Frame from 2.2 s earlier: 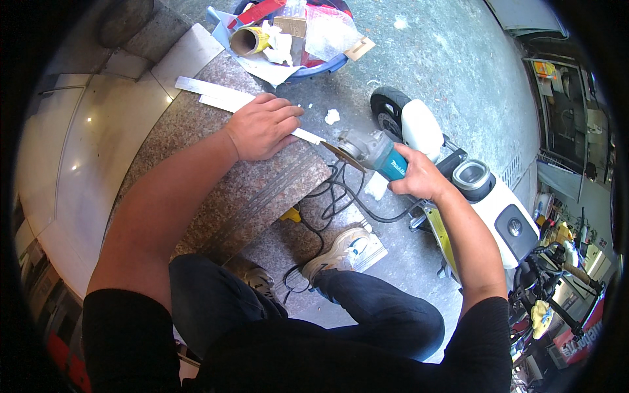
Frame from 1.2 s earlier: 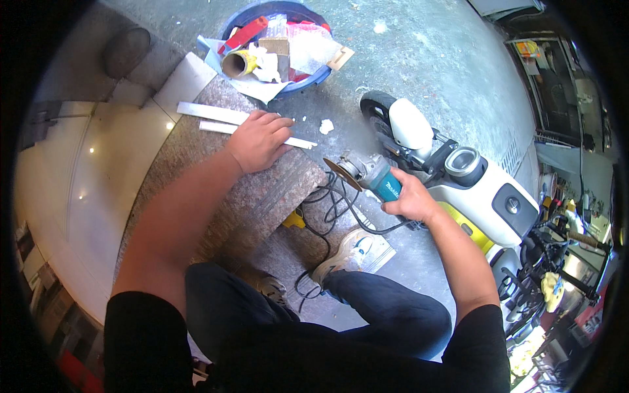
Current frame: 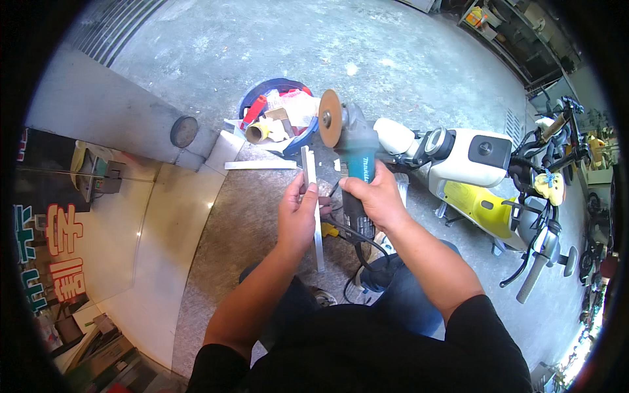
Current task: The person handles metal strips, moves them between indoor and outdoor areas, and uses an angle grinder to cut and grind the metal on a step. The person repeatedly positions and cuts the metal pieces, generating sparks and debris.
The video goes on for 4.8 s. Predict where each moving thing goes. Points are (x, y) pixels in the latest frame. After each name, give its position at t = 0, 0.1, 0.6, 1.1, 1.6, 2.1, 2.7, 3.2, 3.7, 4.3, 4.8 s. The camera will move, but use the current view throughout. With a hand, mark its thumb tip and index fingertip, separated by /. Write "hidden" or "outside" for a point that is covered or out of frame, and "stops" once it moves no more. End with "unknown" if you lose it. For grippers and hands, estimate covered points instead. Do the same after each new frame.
teal angle grinder: (360, 159) (349, 164) (354, 162) (353, 169) (353, 170) (354, 168) (357, 167) (361, 165) (370, 161) (375, 164) (361, 169)
silver metal strip: (316, 208) (313, 211) (323, 208) (323, 208) (322, 208) (324, 209) (325, 209) (330, 205) (298, 200) (283, 198) (296, 191)
left hand: (313, 185)/(310, 170) (309, 187)/(305, 171) (319, 178)/(319, 165) (320, 177)/(321, 164) (321, 179)/(320, 165) (323, 180)/(323, 165) (322, 177)/(325, 166) (330, 175)/(331, 162) (293, 174)/(294, 159) (289, 178)/(291, 171) (307, 186)/(300, 175)
right hand: (343, 178)/(350, 167) (332, 184)/(338, 175) (337, 181)/(340, 172) (337, 185)/(341, 175) (336, 188)/(341, 176) (338, 186)/(344, 176) (340, 184)/(343, 173) (344, 180)/(347, 167) (354, 184)/(362, 165) (367, 187)/(381, 157) (366, 188)/(374, 161)

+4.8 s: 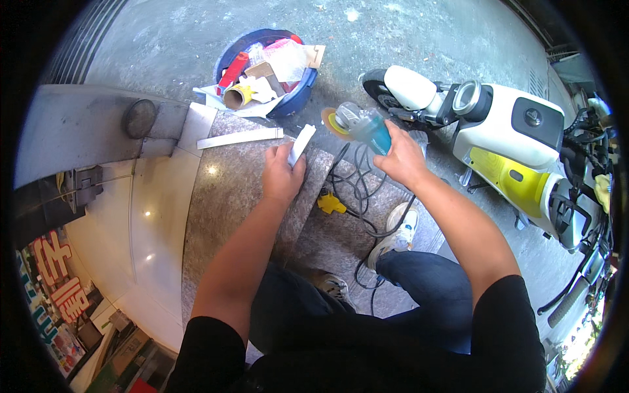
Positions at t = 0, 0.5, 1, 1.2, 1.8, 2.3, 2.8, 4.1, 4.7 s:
teal angle grinder: (371, 132) (360, 131) (358, 127) (359, 125) (360, 131) (359, 134) (372, 132) (349, 126) (301, 129)
silver metal strip: (288, 164) (285, 165) (281, 166) (281, 165) (285, 164) (284, 165) (277, 164) (256, 187) (256, 187)
silver metal strip: (240, 137) (240, 137) (240, 137) (240, 137) (240, 137) (240, 137) (240, 137) (268, 149) (277, 164)
left hand: (302, 157)/(291, 144) (300, 160)/(291, 145) (301, 158)/(292, 144) (301, 159)/(292, 144) (301, 158)/(291, 145) (299, 158)/(291, 144) (284, 161)/(281, 149) (274, 137)/(270, 132) (277, 144)/(271, 143)
right hand: (378, 157)/(389, 121) (371, 154)/(372, 115) (372, 151)/(369, 111) (372, 148)/(368, 108) (371, 154)/(372, 116) (366, 156)/(372, 121) (372, 155)/(386, 121) (339, 142)/(342, 131) (286, 145)/(294, 137)

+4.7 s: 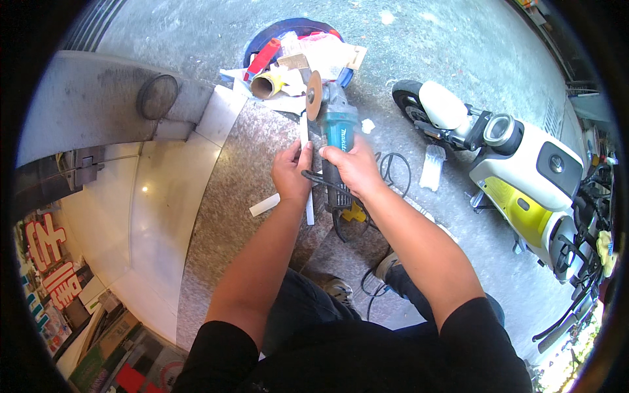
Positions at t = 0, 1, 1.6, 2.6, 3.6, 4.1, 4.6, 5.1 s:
teal angle grinder: (339, 135) (415, 155) (405, 163) (408, 155) (399, 147) (390, 132) (396, 131) (399, 143)
silver metal strip: (307, 167) (272, 129) (290, 129) (321, 176) (355, 195) (353, 192) (358, 191) (362, 195)
left hand: (308, 144)/(300, 142) (288, 140)/(296, 131) (298, 125)/(278, 97) (325, 158)/(331, 163) (339, 160)/(366, 158) (342, 155)/(368, 157) (349, 149)/(367, 159) (353, 154)/(372, 162)
right hand: (322, 149)/(329, 141) (409, 183)/(411, 157) (402, 192)/(402, 162) (393, 177)/(397, 161) (366, 175)/(374, 153) (363, 163)/(376, 143) (368, 159)/(383, 141) (376, 166)/(387, 147)

